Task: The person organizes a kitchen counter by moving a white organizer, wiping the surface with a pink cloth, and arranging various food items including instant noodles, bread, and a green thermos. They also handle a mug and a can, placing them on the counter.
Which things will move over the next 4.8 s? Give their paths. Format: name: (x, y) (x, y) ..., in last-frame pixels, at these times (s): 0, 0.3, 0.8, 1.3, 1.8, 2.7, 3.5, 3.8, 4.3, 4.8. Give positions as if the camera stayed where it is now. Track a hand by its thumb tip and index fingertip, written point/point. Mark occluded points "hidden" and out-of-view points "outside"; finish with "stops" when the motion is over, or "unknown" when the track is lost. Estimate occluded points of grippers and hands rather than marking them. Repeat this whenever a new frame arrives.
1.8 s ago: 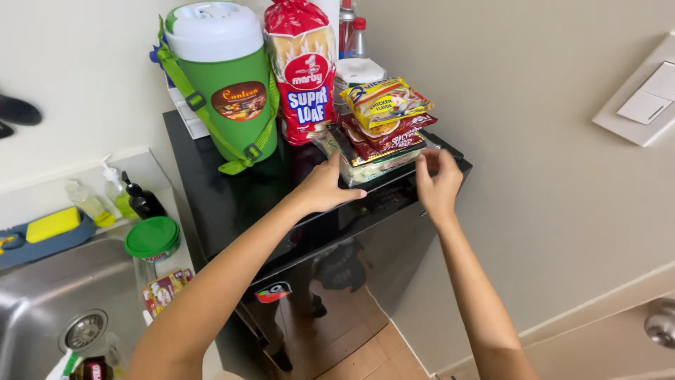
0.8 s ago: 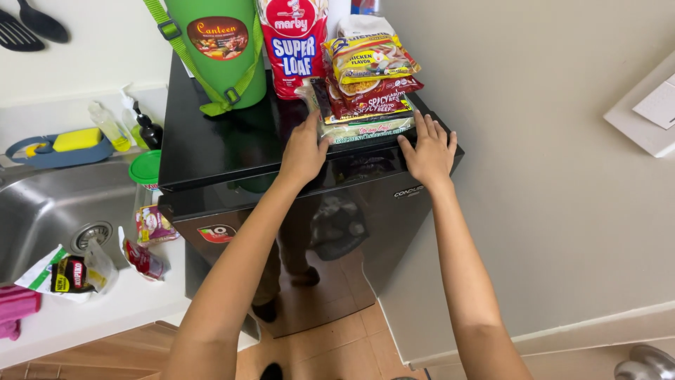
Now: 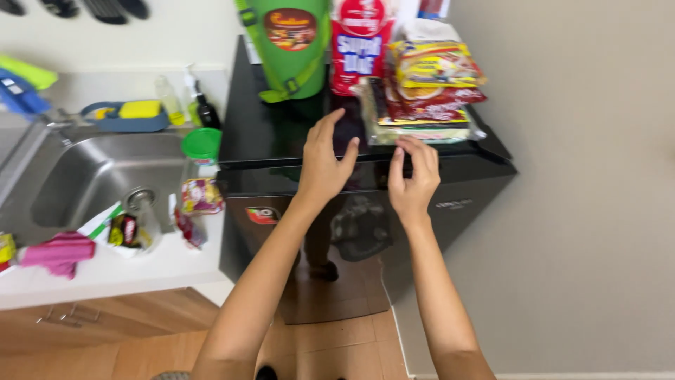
pink cloth: (59, 253) (59, 253) (59, 253) (59, 253) (59, 253) (59, 253) (56, 253) (8, 240) outside outside
left hand: (354, 140)/(339, 110) (221, 170)/(211, 150) outside outside outside outside outside outside outside outside
right hand: (401, 149)/(401, 141) (230, 170)/(226, 163) outside outside outside outside (48, 241)/(54, 236) (5, 238)/(13, 233) outside outside

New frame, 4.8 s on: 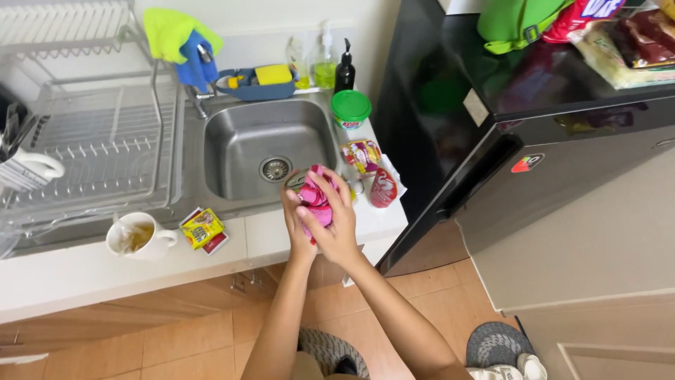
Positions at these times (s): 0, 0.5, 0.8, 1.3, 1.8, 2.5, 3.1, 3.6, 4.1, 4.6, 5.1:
small green tin can: (298, 187) (313, 155) (335, 118) (410, 92) (543, 48) (560, 48) (576, 54) stops
pink cloth: (317, 201) (348, 158) (361, 126) (442, 91) (571, 66) (570, 72) (585, 68) (352, 168) (230, 230) (223, 232) (231, 237)
yellow and red seasoning sachets: (204, 229) (204, 229) (204, 229) (204, 229) (204, 229) (204, 229) (204, 229) (204, 229) (190, 239) (189, 236) (212, 232)
left hand: (297, 195)/(300, 174) (336, 156)/(330, 132) (337, 122)/(333, 105) (426, 96)/(399, 80) (547, 64)/(538, 28) (546, 77)/(547, 34) (531, 82)/(524, 52) (288, 172)/(277, 158) (198, 244)/(182, 238) (192, 236)/(164, 243) (212, 227)/(207, 223)
right hand: (305, 204)/(317, 173) (335, 153)/(339, 148) (347, 122)/(359, 106) (435, 89)/(450, 82) (583, 47)/(587, 29) (572, 68)/(594, 49) (585, 66)/(628, 30) (344, 167)/(347, 138) (220, 231)/(219, 212) (208, 222)/(211, 208) (211, 225)/(210, 217)

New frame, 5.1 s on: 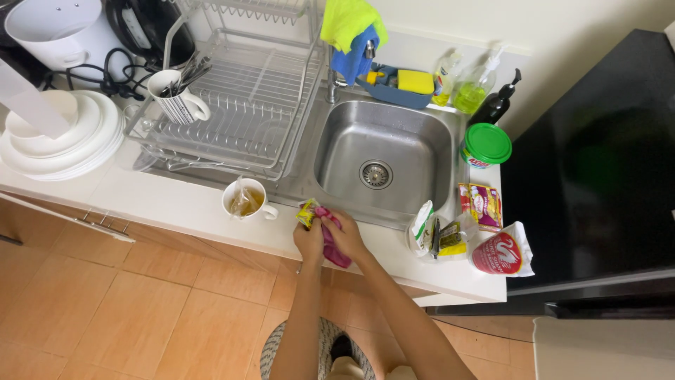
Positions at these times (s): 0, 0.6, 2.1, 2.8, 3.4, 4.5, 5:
pink cloth: (332, 236) (392, 204) (668, 252) outside outside outside (522, 267)
yellow and red seasoning sachets: (307, 213) (363, 216) (564, 169) outside outside outside outside
left hand: (317, 216)/(312, 209) (382, 229)/(375, 204) (603, 188)/(588, 169) outside outside (588, 230)/(587, 211) (431, 249)/(419, 234)
right hand: (322, 220)/(322, 209) (391, 192)/(392, 176) (646, 248)/outside outside outside outside (515, 268)/(534, 248)

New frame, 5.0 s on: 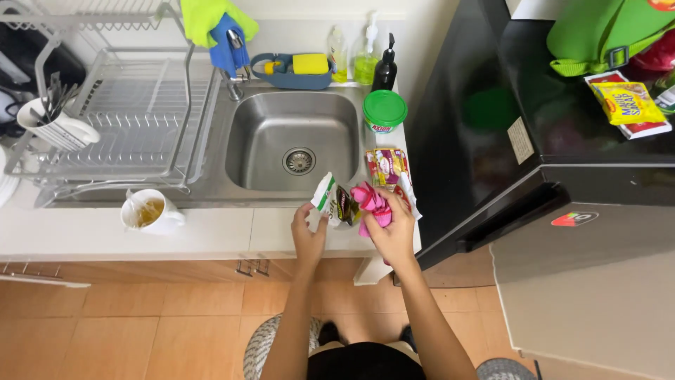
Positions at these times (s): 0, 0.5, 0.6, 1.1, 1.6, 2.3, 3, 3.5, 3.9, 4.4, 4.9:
pink cloth: (371, 207) (369, 228) (370, 230) (356, 232) (358, 233) (351, 239) (415, 206) (596, 101) (559, 81) (541, 68) (539, 77)
clear plastic tub of condiment packets: (337, 204) (339, 197) (338, 195) (334, 196) (337, 197) (334, 198) (409, 132) (517, 71) (505, 39) (510, 15) (529, 13)
left hand: (325, 215)/(313, 205) (339, 221)/(311, 188) (344, 216)/(306, 187) (340, 208)/(328, 197) (342, 220)/(324, 197) (323, 213)/(317, 206) (382, 142)/(378, 147) (488, 79)/(481, 93) (473, 46)/(468, 61) (481, 18)/(474, 34) (499, 15)/(491, 29)
right hand: (366, 209)/(376, 187) (360, 226)/(370, 214) (363, 229)/(373, 217) (355, 238)/(356, 204) (353, 236)/(359, 206) (351, 246)/(345, 222) (411, 219)/(419, 178) (597, 111)/(617, 75) (562, 96)/(581, 54) (550, 71)/(571, 14) (547, 85)/(563, 78)

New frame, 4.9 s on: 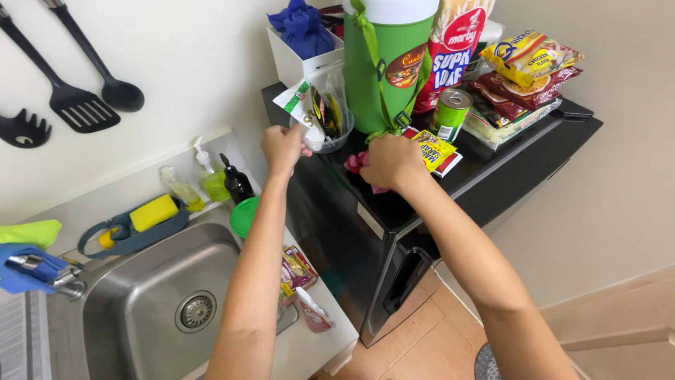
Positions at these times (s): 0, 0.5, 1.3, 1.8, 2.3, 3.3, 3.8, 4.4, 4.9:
pink cloth: (360, 166) (364, 177) (405, 187) (419, 210) (413, 267) (386, 362) (349, 338) (328, 352) (326, 337)
clear plastic tub of condiment packets: (320, 116) (323, 114) (348, 143) (357, 146) (371, 157) stops
red and white soy sauce pouch: (313, 311) (313, 311) (313, 311) (313, 311) (313, 311) (326, 308) (307, 338) stops
left hand: (297, 124)/(299, 136) (299, 123)/(289, 120) (322, 151)/(321, 154) (350, 180)/(327, 159) (312, 221)/(301, 200) (321, 312)/(319, 295) (299, 343)/(292, 343) (306, 339)/(300, 334) (300, 342)/(298, 337)
right hand: (370, 172)/(379, 157) (369, 186)/(372, 149) (407, 194)/(408, 166) (425, 222)/(419, 177) (417, 285)/(407, 241) (388, 345)/(390, 332) (359, 315)/(352, 307) (319, 338)/(309, 319) (307, 341)/(312, 328)

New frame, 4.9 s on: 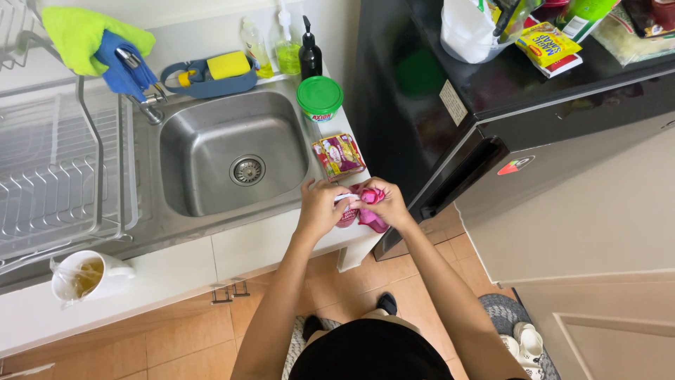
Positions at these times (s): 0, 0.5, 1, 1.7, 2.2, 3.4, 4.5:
pink cloth: (371, 207) (352, 199) (351, 209) (337, 201) (315, 227) (466, 219) (610, 77)
red and white soy sauce pouch: (348, 208) (345, 201) (343, 194) (312, 173) (292, 193) (462, 209) (554, 35)
left hand: (350, 200)/(349, 195) (344, 196)/(348, 188) (345, 193)/(343, 188) (301, 156)/(297, 153) (290, 164)/(285, 160) (433, 188)/(433, 181) (504, 77)/(489, 51)
right hand: (354, 205)/(360, 197) (350, 194)/(354, 175) (343, 183)/(347, 175) (367, 170)/(338, 170) (311, 207)/(303, 201) (449, 197)/(447, 188) (628, 19)/(617, 9)

